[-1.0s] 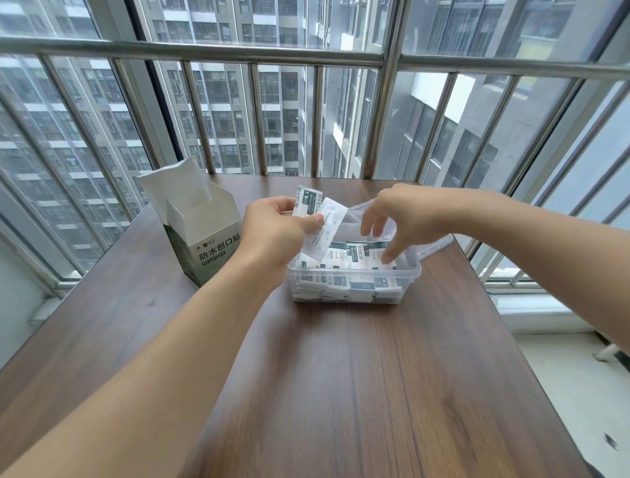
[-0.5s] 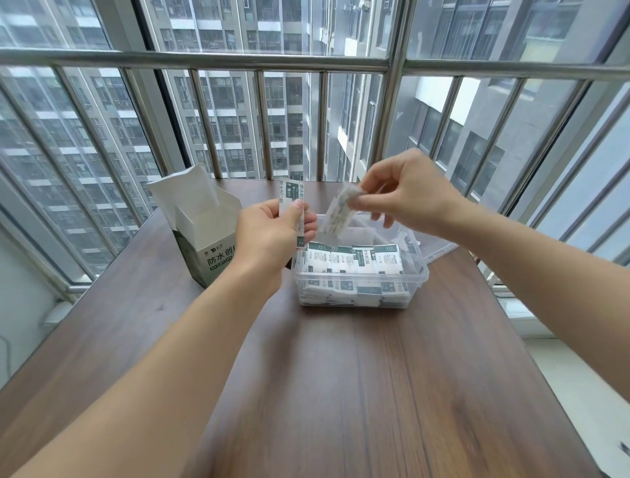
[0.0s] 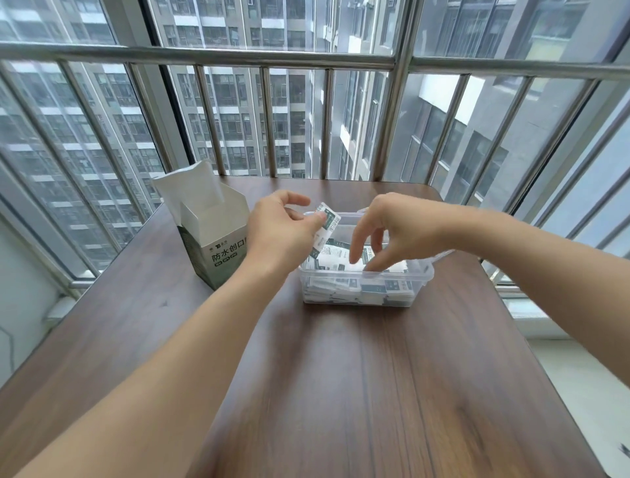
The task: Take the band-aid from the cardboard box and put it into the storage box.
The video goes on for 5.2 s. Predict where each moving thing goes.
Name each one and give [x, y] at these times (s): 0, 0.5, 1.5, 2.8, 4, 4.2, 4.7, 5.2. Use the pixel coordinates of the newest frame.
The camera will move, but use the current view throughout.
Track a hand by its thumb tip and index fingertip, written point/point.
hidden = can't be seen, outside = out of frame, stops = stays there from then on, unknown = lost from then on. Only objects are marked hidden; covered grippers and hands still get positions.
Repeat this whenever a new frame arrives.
green-printed wrapped band-aid: [321, 230] [326, 228] [332, 253] [330, 256] hidden hidden hidden hidden
left hand: [323, 210]/[315, 205] [323, 216]/[322, 226] [330, 240]/[314, 268] [326, 241]/[312, 271] [350, 255]/[344, 270] [348, 252]/[337, 275] [352, 253]/[337, 279] [353, 247]/[337, 268]
right hand: [363, 269]/[354, 262] [330, 234]/[331, 234] [335, 256]/[335, 246] [333, 264]/[329, 243] [342, 266]/[347, 252] [345, 265]/[355, 258] [343, 262]/[361, 256] [370, 268]/[365, 241]

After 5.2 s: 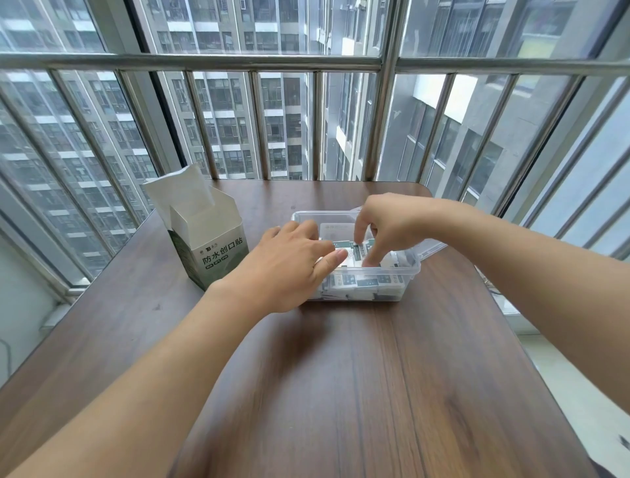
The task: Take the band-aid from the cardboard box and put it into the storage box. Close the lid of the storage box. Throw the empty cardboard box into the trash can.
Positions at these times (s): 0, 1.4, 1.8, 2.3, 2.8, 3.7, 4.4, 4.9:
green and white cardboard box: [209, 241] [209, 241] [209, 241] [209, 241] [209, 241] [209, 241] [122, 280] outside
clear plastic lid: [425, 246] [431, 223] [370, 245] [351, 236] [353, 239] [349, 242] [349, 242] hidden
left hand: [341, 246]/[327, 267] [298, 230]/[302, 230] [286, 207]/[307, 231] [296, 227]/[298, 237] [304, 230]/[298, 254] [256, 192]/[233, 204] [121, 266]/[77, 244] outside
right hand: [360, 266]/[355, 240] [457, 231]/[464, 234] [397, 189]/[393, 201] [383, 201]/[388, 212] [389, 212]/[397, 240] [373, 178]/[387, 183] [117, 255]/[109, 222] outside

